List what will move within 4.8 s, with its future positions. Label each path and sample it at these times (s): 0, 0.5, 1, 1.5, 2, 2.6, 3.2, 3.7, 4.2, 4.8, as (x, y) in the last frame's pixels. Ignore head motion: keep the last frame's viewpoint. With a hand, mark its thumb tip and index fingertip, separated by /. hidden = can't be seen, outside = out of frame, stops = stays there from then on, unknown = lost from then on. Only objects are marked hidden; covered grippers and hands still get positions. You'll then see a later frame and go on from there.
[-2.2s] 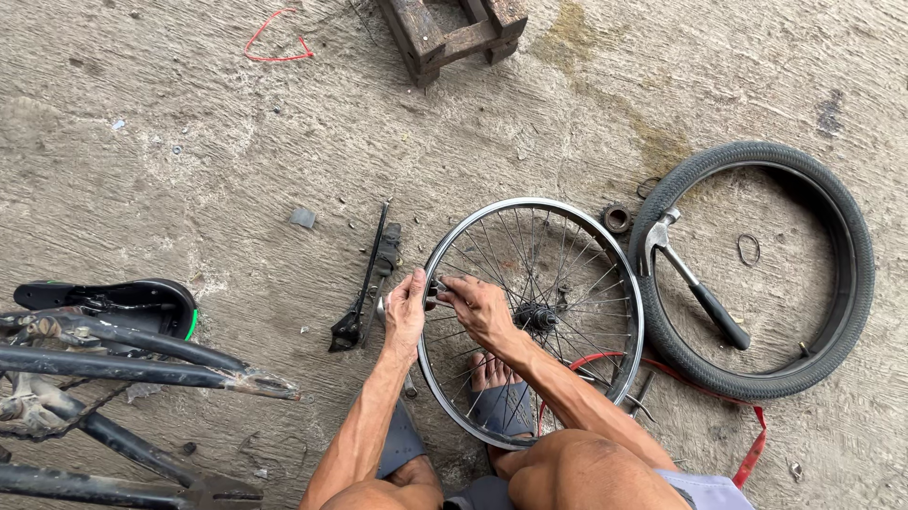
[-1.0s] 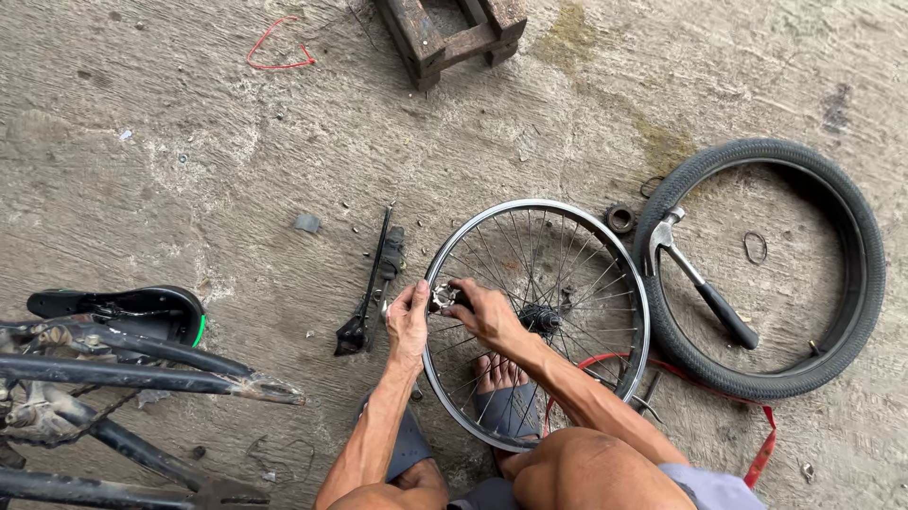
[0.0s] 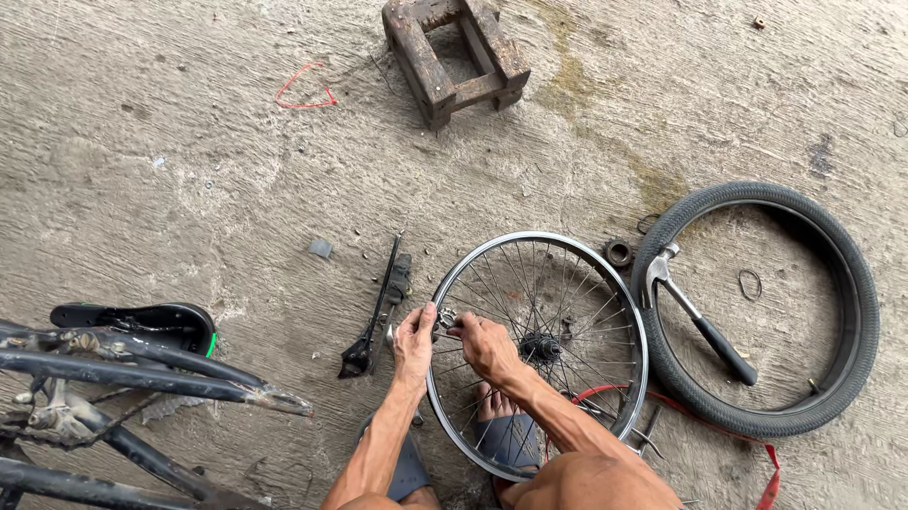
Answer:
silver spoked bicycle wheel: (536, 354) (538, 354) (537, 354) (537, 355) (552, 337) (537, 354) stops
small round metal spoke wrench: (448, 319) (451, 318) (447, 319) (446, 325) (467, 314) (452, 319) stops
right hand: (460, 327)/(460, 321) (456, 330)/(463, 304) (456, 324)/(454, 321) (457, 323)/(455, 321) (469, 310)/(467, 303) (456, 326)/(452, 315) (462, 332)/(462, 304) (463, 328)/(462, 306) (468, 317)/(474, 308) (463, 328)/(457, 320)

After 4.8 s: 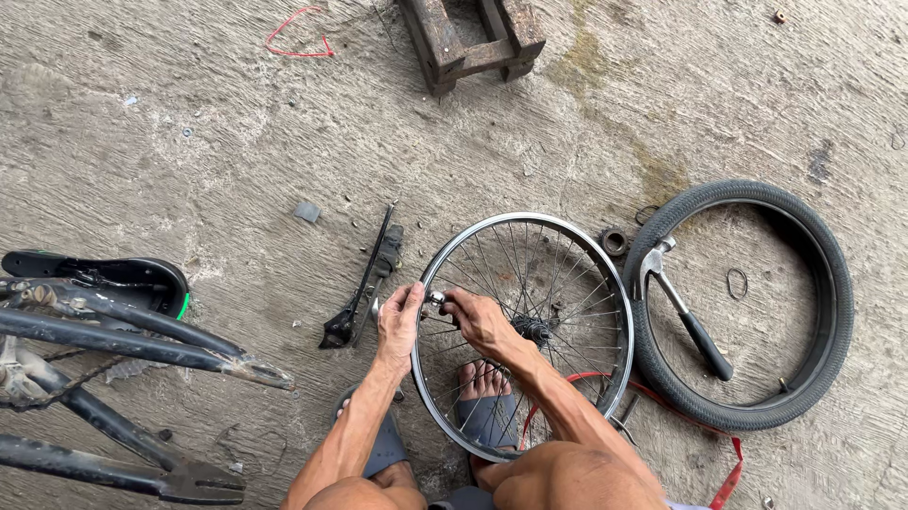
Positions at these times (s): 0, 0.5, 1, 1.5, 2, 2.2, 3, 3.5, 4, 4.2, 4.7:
small round metal spoke wrench: (438, 299) (441, 298) (438, 296) (436, 298) (436, 299) (437, 298) (443, 276) (441, 286) (436, 289) (434, 290) (434, 296)
left hand: (418, 286)/(428, 296) (418, 287)/(430, 295) (417, 288)/(428, 297) (416, 285)/(425, 299) (414, 287)/(424, 301) (415, 287)/(425, 298) (419, 269)/(425, 277) (421, 271)/(431, 284) (423, 272)/(429, 282) (425, 266)/(421, 273) (421, 279)/(430, 283)
right hand: (449, 307)/(443, 297) (447, 311)/(450, 290) (450, 297)/(451, 293) (444, 303)/(445, 300) (438, 314)/(444, 289) (446, 296)/(450, 290) (452, 279)/(453, 263) (444, 296)/(440, 274) (442, 277)/(446, 270) (440, 315)/(442, 281) (437, 298)/(442, 300)

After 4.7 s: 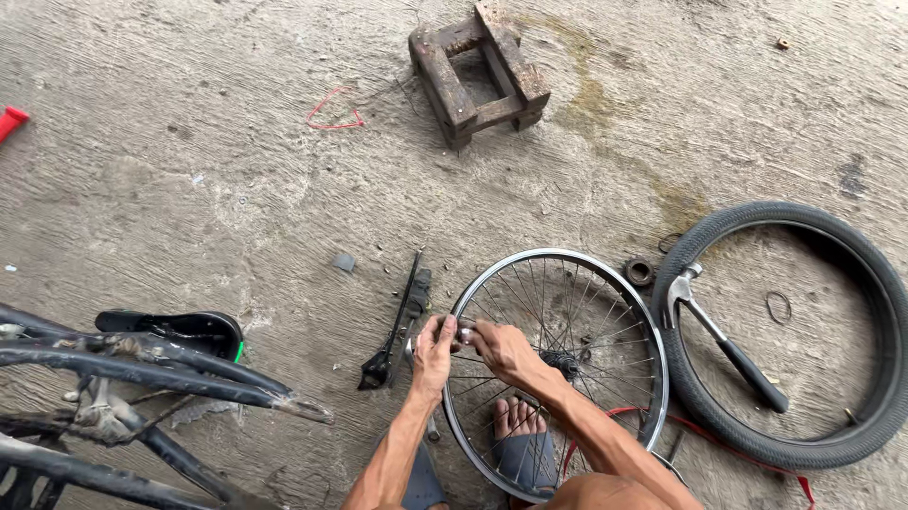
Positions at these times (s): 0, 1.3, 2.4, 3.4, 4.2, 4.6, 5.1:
right hand: (468, 336)/(473, 338) (461, 354)/(471, 343) (474, 337)/(472, 321) (467, 342)/(470, 330) (465, 347)/(468, 332) (469, 336)/(470, 326) (470, 335)/(474, 325)

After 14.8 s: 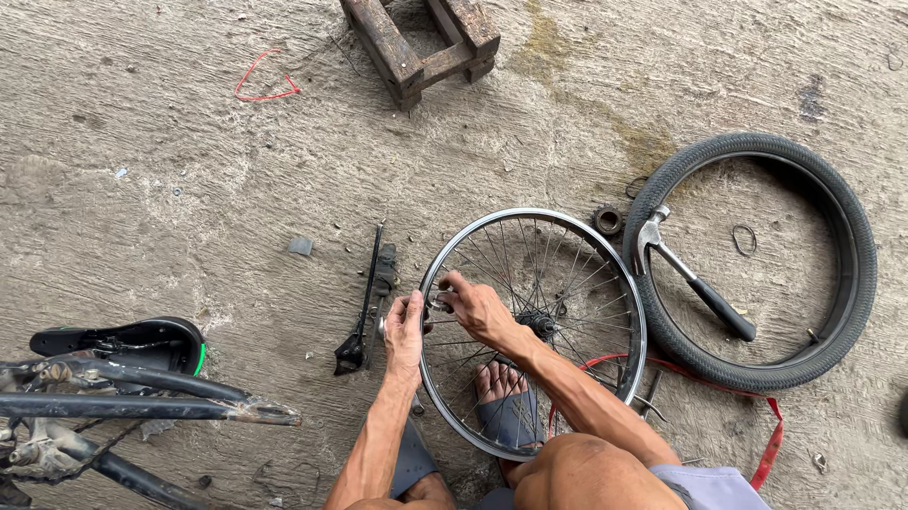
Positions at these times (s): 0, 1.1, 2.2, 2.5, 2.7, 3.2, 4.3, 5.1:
left hand: (415, 297)/(424, 308) (422, 268)/(431, 287) (419, 291)/(433, 302) (418, 291)/(432, 300) (417, 292)/(431, 300) (414, 297)/(428, 304) (419, 286)/(425, 295) (420, 296)/(427, 306)
right hand: (443, 297)/(442, 286) (446, 305)/(445, 289) (450, 306)/(454, 286) (449, 316)/(448, 302) (451, 314)/(443, 300) (446, 322)/(447, 309) (438, 315)/(445, 297) (443, 305)/(452, 306)

